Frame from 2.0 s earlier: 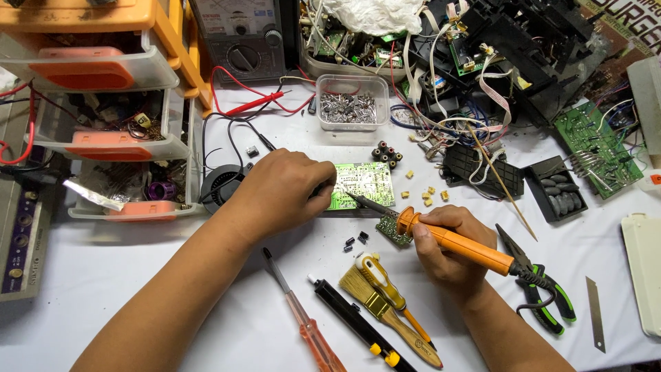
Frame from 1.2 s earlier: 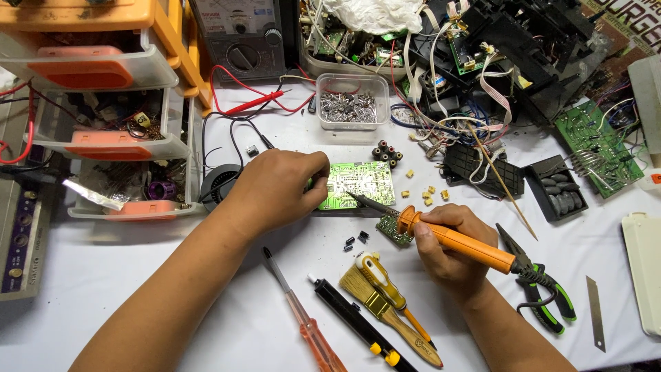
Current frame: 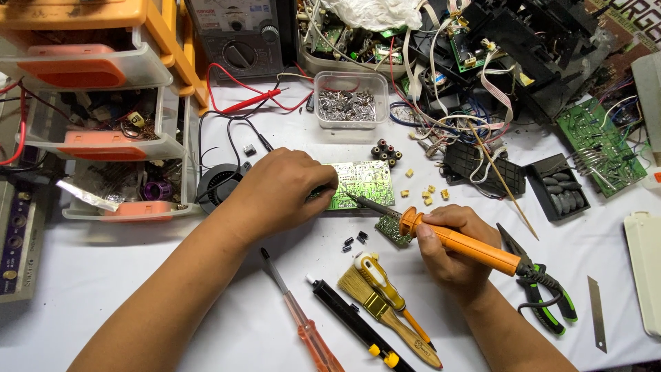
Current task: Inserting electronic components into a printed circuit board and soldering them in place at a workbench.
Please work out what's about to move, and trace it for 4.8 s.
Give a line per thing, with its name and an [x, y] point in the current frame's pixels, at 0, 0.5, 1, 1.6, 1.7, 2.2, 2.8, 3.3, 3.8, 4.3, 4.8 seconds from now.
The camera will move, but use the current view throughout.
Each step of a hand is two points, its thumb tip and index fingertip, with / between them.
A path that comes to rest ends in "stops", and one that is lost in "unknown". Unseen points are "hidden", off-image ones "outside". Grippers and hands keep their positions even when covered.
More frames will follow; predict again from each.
left hand: [327, 191]/[331, 184] [328, 191]/[335, 182] [329, 190]/[336, 180] [329, 191]/[336, 179] [329, 191]/[336, 179] [329, 192]/[335, 183] [329, 183]/[331, 174] [321, 174]/[324, 168] [322, 178]/[325, 170] [324, 185]/[330, 174] [325, 184]/[327, 178]

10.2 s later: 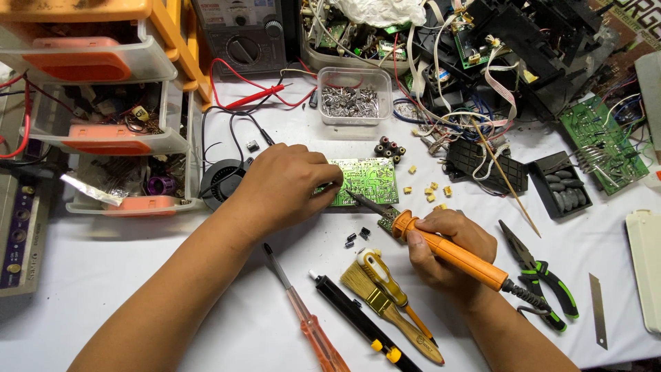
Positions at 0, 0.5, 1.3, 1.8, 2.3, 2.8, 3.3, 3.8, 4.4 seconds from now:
orange soldering iron: [432, 242] [432, 243] [431, 242] [434, 243] [433, 242] [430, 242] [483, 230] outside outside
left hand: [331, 186]/[338, 176] [332, 187]/[337, 178] [329, 175]/[329, 169] [325, 174]/[325, 168] [324, 175]/[327, 166] [325, 175]/[327, 166] [307, 150]/[305, 146] [292, 147]/[285, 154] [317, 132]/[317, 99]
right hand: [415, 229]/[422, 227] [415, 228]/[421, 227] [413, 229]/[421, 228] [417, 229]/[423, 228] [416, 230]/[423, 227] [413, 229]/[419, 227] [458, 216]/[467, 215] outside outside

